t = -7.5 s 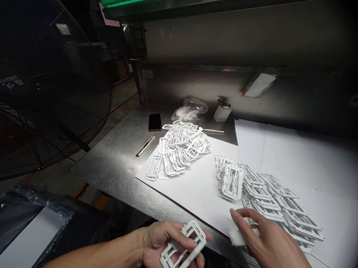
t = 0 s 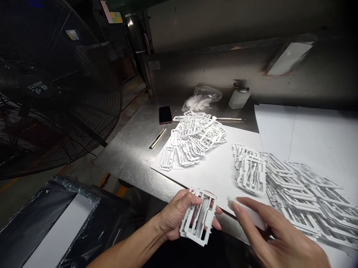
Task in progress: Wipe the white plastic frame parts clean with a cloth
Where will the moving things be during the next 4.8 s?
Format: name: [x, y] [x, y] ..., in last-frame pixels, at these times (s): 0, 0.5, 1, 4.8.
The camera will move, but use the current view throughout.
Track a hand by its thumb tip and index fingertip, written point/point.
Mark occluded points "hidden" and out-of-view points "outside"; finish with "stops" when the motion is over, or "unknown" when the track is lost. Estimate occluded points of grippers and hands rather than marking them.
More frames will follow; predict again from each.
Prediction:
stack of white plastic frames: [198, 216] [198, 205] [202, 214] [201, 211]
left hand: [203, 198]/[219, 206] [200, 187]/[213, 193] [207, 195]/[220, 198] [201, 192]/[218, 200]

